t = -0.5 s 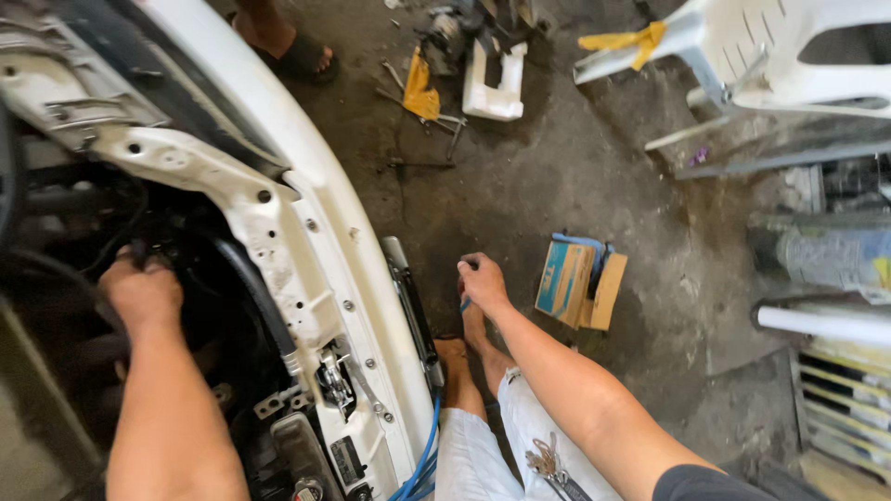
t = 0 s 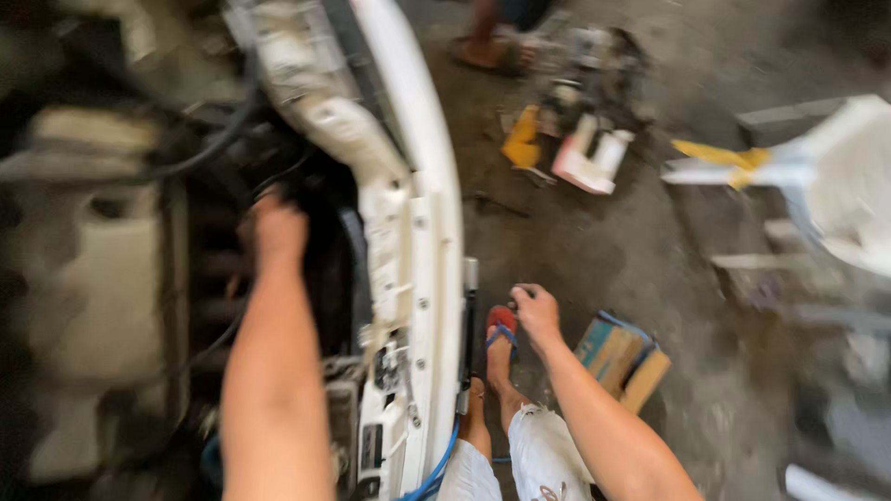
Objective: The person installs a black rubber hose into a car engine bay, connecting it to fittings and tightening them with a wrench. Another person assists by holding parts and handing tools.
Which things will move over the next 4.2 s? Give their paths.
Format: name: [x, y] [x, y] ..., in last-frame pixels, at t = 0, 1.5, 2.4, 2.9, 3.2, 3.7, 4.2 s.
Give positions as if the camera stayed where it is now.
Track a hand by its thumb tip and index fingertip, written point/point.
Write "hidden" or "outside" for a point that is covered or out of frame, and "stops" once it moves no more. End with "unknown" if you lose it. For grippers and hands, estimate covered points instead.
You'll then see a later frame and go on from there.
left hand: [288, 200]/[279, 187] [297, 211]/[289, 201] [297, 211]/[293, 205] [299, 214]/[290, 201] [298, 211]/[291, 202] [303, 210]/[288, 201] [290, 202]/[283, 191]
right hand: [514, 286]/[512, 283] [284, 191]/[274, 206] [281, 186]/[273, 208] [285, 177]/[272, 200] [279, 178]/[266, 198] [261, 176]/[251, 193] [582, 88]/[582, 91]

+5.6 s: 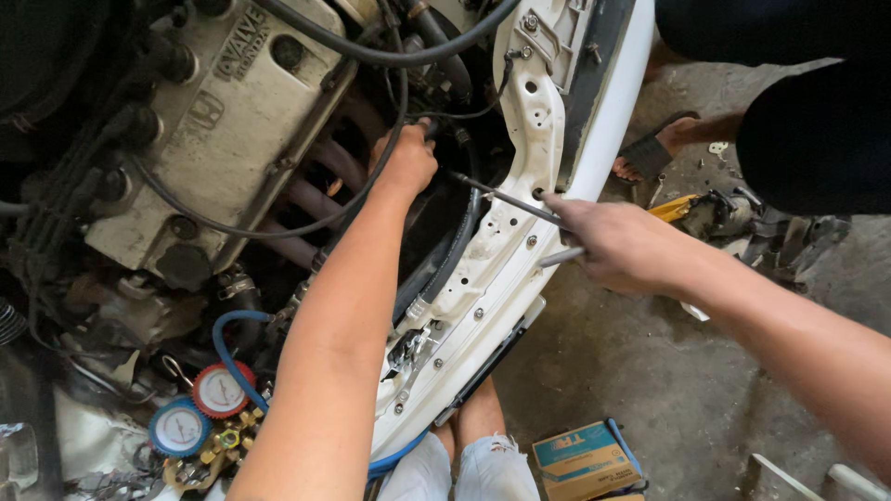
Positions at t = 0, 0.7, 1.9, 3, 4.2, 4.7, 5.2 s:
metal T-handle socket wrench: [540, 214] [509, 176] [514, 144] [517, 130] [497, 164] [493, 148] [502, 140]
right hand: [591, 265]/[552, 194] [517, 190]/[497, 159] [542, 169]/[524, 119] [536, 165]/[551, 127] [502, 156]/[524, 163] [524, 186]/[496, 164] [513, 168]/[536, 115]

